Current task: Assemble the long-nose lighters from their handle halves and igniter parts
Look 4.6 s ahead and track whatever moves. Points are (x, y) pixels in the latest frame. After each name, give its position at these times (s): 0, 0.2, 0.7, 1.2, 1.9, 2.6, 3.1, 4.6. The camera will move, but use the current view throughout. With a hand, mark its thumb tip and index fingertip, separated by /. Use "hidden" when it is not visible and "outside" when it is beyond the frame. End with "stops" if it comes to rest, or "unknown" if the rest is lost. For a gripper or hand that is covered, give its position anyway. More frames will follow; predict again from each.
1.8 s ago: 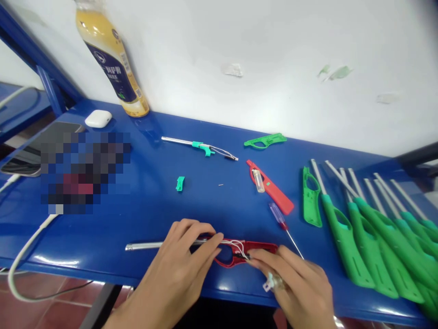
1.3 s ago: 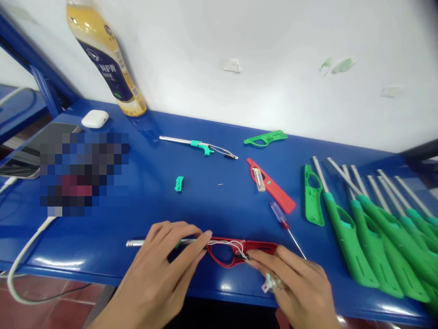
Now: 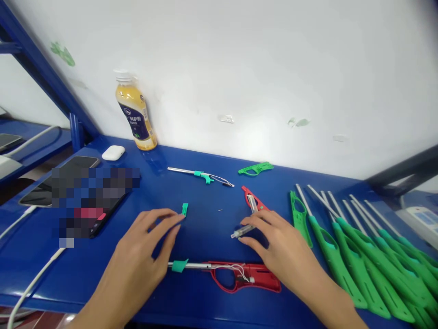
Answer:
metal nozzle tube with teal collar and white wires: (188, 266) (188, 266) (188, 266) (188, 266) (188, 266) (188, 266) (188, 266) (176, 270)
small teal trigger: (185, 209) (185, 209) (188, 215) (192, 223) (195, 231) (222, 278) hidden (233, 285)
clear gas tank with white valve lever: (243, 231) (244, 222) stops
left hand: (177, 229)/(184, 216) (188, 215)/(186, 198) (188, 220)/(191, 210) (192, 227)/(193, 216) (195, 236)/(195, 223) (224, 287)/(223, 289) unknown
right hand: (245, 234)/(241, 226) (259, 215)/(255, 212) (256, 200)/(260, 207) (242, 226)/(239, 219) (256, 256)/(250, 251) (260, 282)/(250, 280) (260, 282)/(251, 281) (256, 282)/(251, 283)

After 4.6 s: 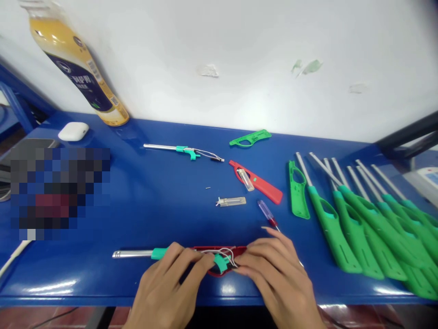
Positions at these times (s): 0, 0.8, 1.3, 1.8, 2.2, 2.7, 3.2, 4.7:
left hand: (188, 263)/(211, 257) (189, 270)/(212, 258) (192, 259)/(212, 254) (196, 261)/(213, 250) (193, 264)/(213, 251) (190, 267)/(211, 254) (193, 266)/(209, 254) (195, 266)/(212, 254)
right hand: (243, 262)/(238, 263) (239, 264)/(237, 274) (244, 264)/(236, 265) (247, 262)/(235, 266) (245, 263)/(235, 268) (250, 263)/(236, 249) (250, 256)/(232, 251) (246, 269)/(240, 270)

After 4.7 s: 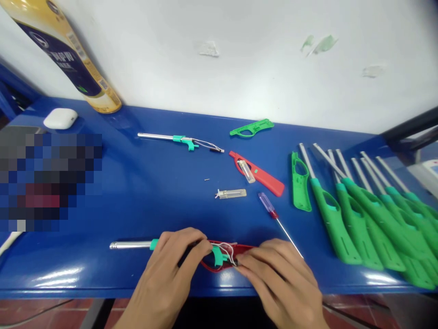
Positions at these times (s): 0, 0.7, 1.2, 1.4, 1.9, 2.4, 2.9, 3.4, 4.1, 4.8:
red handle half, open inner side: (234, 253) (234, 254) (235, 254) (235, 254) (236, 255) (236, 254) (236, 254) (238, 256) (241, 255) (246, 253)
metal nozzle tube with teal collar and white wires: (155, 245) (155, 245) (157, 244) (157, 244) (155, 245) (157, 244) (156, 245) (158, 244) (163, 243) (172, 241)
small teal trigger: (219, 256) (220, 257) (220, 256) (219, 257) (218, 256) (218, 258) (218, 258) (221, 258) (225, 258) (235, 255)
left hand: (194, 259)/(211, 246) (196, 256)/(215, 248) (209, 267)/(218, 257) (206, 272)/(216, 258) (202, 277)/(216, 260) (208, 267)/(217, 259) (210, 270)/(217, 260) (202, 266)/(218, 255) (212, 271)/(221, 262) (219, 272)/(229, 263)
right hand: (246, 262)/(240, 263) (249, 263)/(238, 266) (245, 264)/(233, 257) (242, 265)/(233, 258) (248, 271)/(233, 259) (242, 260)/(237, 265) (240, 264)/(232, 262) (245, 269)/(235, 259) (241, 263)/(238, 248) (244, 263)/(239, 246)

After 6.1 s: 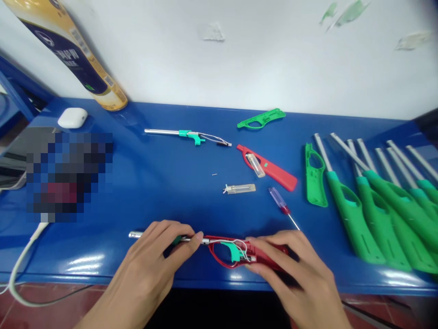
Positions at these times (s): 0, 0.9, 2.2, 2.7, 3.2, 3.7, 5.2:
red handle half, open inner side: (249, 250) (251, 251) (234, 260) (233, 261) (231, 261) (232, 262) (229, 264)
metal nozzle tube with teal collar and white wires: (182, 239) (187, 238) (180, 244) (180, 244) (184, 248) (182, 245) (179, 259)
small teal trigger: (234, 251) (235, 251) (237, 264) (239, 264) hidden hidden hidden
left hand: (165, 247)/(204, 239) (167, 247)/(208, 236) (181, 245)/(209, 237) (185, 245)/(210, 239) (171, 254)/(209, 240) (191, 243)/(211, 240) (194, 259)/(213, 248)
right hand: (253, 262)/(250, 241) (253, 261)/(249, 240) (238, 245)/(216, 242) (235, 245)/(217, 244) (233, 247)/(216, 246) (232, 247)/(217, 245) (227, 246)/(218, 248)

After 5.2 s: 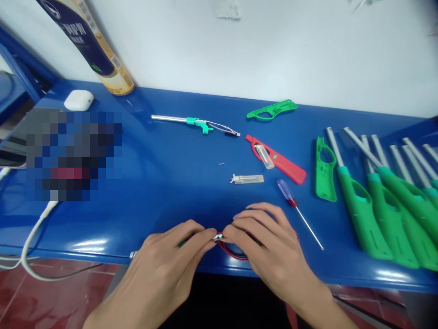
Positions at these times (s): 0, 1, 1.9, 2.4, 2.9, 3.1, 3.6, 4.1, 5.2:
red handle half, open inner side: (235, 250) (238, 248) (240, 244) (240, 244) (242, 244) (240, 244) (232, 248) stops
metal nozzle tube with teal collar and white wires: (185, 243) (183, 244) (185, 235) stops
left hand: (200, 245)/(219, 235) (204, 245)/(221, 236) (181, 242)/(214, 234) (178, 241)/(213, 236) (182, 239)/(211, 235) (182, 240)/(212, 234) (183, 236)/(214, 227) (182, 238)/(215, 229) (179, 240)/(210, 237)
right hand: (234, 233)/(224, 235) (236, 236)/(227, 230) (239, 246)/(233, 234) (240, 247)/(230, 233) (237, 248)/(220, 236) (237, 245)/(218, 235) (236, 234)/(219, 234) (239, 234)/(220, 234) (223, 254)/(212, 234)

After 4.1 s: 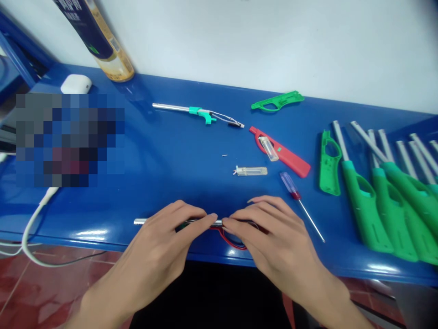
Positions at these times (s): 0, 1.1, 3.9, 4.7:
red handle half, open inner side: (234, 239) (236, 237) (261, 231) (271, 230)
metal nozzle tube with teal collar and white wires: (186, 222) (187, 223) hidden (189, 213)
small teal trigger: hidden (241, 239) hidden (257, 232)
clear gas tank with white valve lever: (251, 171) (251, 171) (278, 223) (283, 223)
left hand: (183, 227)/(217, 219) (180, 229)/(212, 227) unknown
right hand: (241, 225)/(222, 224) (225, 244)/(214, 224) (275, 223)/(263, 213) (291, 231)/(271, 213)

